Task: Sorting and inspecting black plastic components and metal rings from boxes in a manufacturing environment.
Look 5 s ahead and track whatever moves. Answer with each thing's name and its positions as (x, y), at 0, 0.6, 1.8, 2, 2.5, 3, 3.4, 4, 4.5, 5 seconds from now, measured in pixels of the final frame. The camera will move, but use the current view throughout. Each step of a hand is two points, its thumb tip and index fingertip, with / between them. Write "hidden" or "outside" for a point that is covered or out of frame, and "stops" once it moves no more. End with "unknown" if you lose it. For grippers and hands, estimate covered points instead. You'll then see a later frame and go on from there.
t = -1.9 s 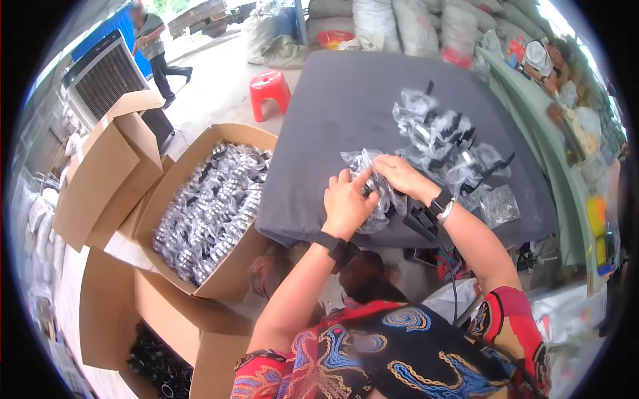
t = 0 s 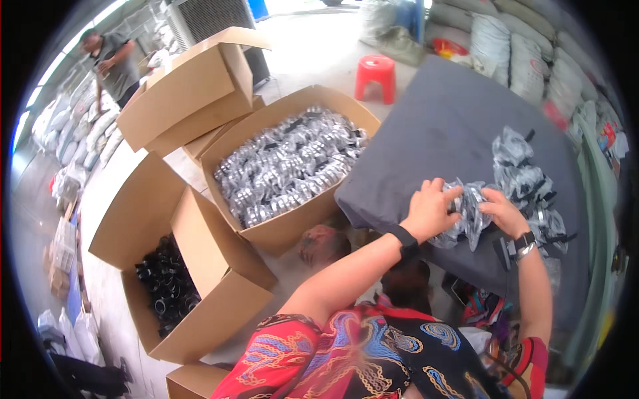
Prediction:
bunch of bagged metal rings: (467, 211) (454, 212) (379, 165) (307, 141) (229, 152) (224, 160) stops
bunch of bagged metal rings: hidden hidden hidden hidden hidden hidden hidden hidden (498, 165) (442, 155)
left hand: (454, 218)/(459, 192) (448, 220)/(453, 190) (372, 176)/(369, 141) (300, 156)/(295, 127) (227, 160)/(221, 143) (221, 169)/(218, 152) (212, 166)/(205, 147) (316, 172)/(320, 150) (409, 199)/(411, 189) (412, 193)/(408, 169)
right hand: (479, 208)/(472, 202) (462, 213)/(458, 198) (387, 170)/(376, 153) (314, 147)/(305, 135) (232, 154)/(228, 151) (224, 166)/(224, 160) (230, 166)/(228, 150) (342, 123)/(337, 102) (491, 159)/(492, 154) (446, 165)/(446, 165)

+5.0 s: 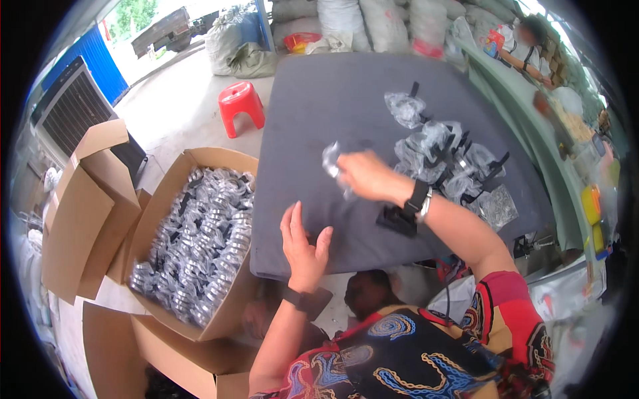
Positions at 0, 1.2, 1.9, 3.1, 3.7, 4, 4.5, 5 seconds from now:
bunch of bagged metal rings: (336, 167) (358, 225) (359, 222) (371, 209) (368, 206) (364, 209) (365, 206) (282, 203)
left hand: (325, 227)/(308, 207) (360, 227)/(346, 203) (360, 223)/(346, 197) (358, 222)/(350, 191) (360, 222)/(350, 192) (359, 222)/(345, 191) (364, 224)/(348, 193) (286, 220)/(263, 191)
right hand: (345, 175)/(346, 174) (412, 155)/(413, 157) (353, 209)/(360, 212) (378, 176)/(381, 175) (372, 195)/(372, 192) (371, 209)/(362, 199) (375, 213)/(361, 203) (299, 207)/(280, 197)

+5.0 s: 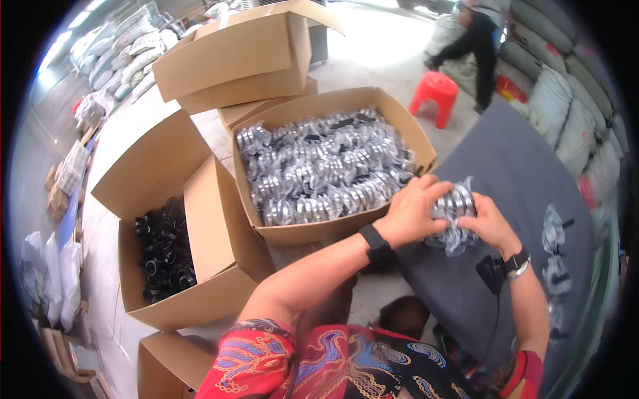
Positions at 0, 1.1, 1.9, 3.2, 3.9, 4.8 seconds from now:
bunch of bagged metal rings: (453, 209) (288, 122) stops
bunch of bagged metal rings: hidden hidden hidden (475, 246) (466, 280) (470, 278)
left hand: (443, 223)/(450, 187) (288, 130)/(285, 113) (395, 204)/(406, 175) (467, 266)/(472, 226) (460, 288)/(471, 260) (468, 273)/(478, 248)
right hand: (458, 224)/(451, 203) (292, 128)/(292, 118) (460, 155)/(464, 131) (470, 260)/(468, 251) (544, 228)/(544, 227) (549, 248)/(549, 249)

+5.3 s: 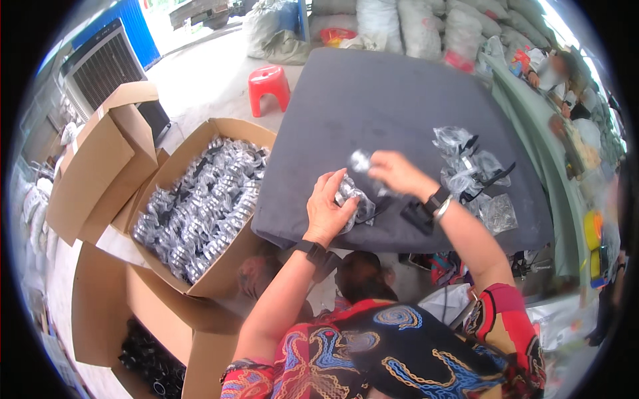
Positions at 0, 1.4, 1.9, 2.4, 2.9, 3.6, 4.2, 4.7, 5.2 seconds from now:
bunch of bagged metal rings: (354, 201) (359, 194) (357, 195) (362, 199) (362, 198) (365, 190) (215, 163) (183, 165) (179, 175)
left hand: (353, 198)/(343, 171) (357, 201)/(348, 174) (357, 206)/(350, 174) (356, 206)/(351, 176) (357, 206)/(351, 176) (357, 208)/(351, 174) (215, 179)/(201, 156) (184, 176)/(174, 164) (180, 183)/(173, 171)
right hand: (370, 173)/(376, 173) (366, 197)/(367, 191) (364, 203)/(362, 190) (447, 194)/(448, 192) (393, 181)/(401, 180) (377, 201)/(362, 181) (223, 167)/(215, 159) (189, 167)/(186, 163) (185, 175)/(184, 170)

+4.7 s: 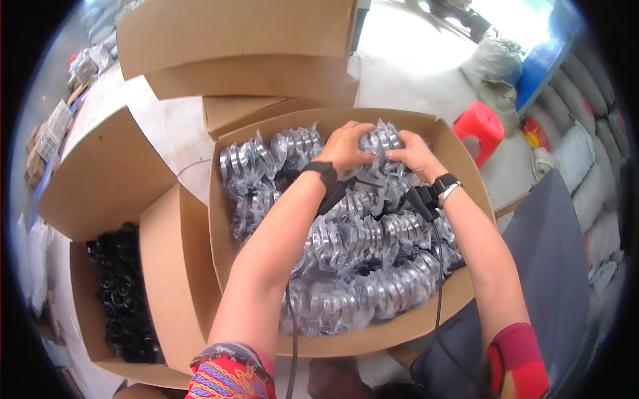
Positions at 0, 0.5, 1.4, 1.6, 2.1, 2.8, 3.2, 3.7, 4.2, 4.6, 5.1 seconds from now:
bunch of bagged metal rings: (381, 145) (351, 135) (358, 152) stops
bunch of bagged metal rings: hidden hidden hidden hidden (536, 381) outside outside outside outside outside outside
left hand: (370, 160)/(372, 129) (344, 146)/(349, 123) (422, 238)/(429, 189) outside/(513, 379) outside/(486, 392) outside/(514, 394) outside outside outside/(511, 398) outside outside/(515, 395)
right hand: (387, 156)/(386, 144) (358, 144)/(359, 135) (515, 257)/(516, 224) (521, 367)/(531, 346) (532, 382)/(532, 379) (504, 398)/(500, 394) outside outside (537, 374)/(538, 369) (547, 366)/(547, 364) outside

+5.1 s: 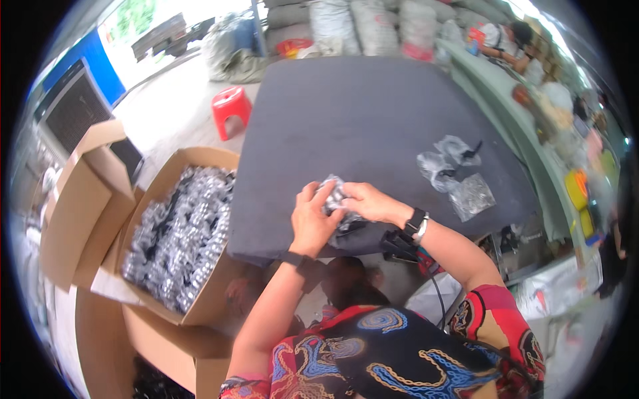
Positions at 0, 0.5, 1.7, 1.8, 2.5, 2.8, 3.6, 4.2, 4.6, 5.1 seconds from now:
bunch of bagged metal rings: (340, 202) (346, 205) (344, 205) (344, 204) (350, 196) (355, 189) (245, 175) (170, 175) (168, 176) (169, 187)
left hand: (339, 211)/(331, 183) (342, 209)/(332, 182) (337, 213)/(338, 182) (334, 213)/(333, 182) (342, 210)/(339, 179) (351, 205)/(345, 173) (247, 193)/(230, 161) (175, 185)/(163, 172) (172, 184)/(163, 171) (169, 194)/(159, 184)
right hand: (344, 201)/(343, 200) (413, 168)/(414, 167) (397, 158)/(396, 153) (425, 147)/(426, 145) (356, 183)/(350, 183) (363, 194)/(345, 174) (253, 177)/(238, 168) (175, 178)/(169, 175) (171, 179)/(167, 176) (176, 186)/(172, 173)

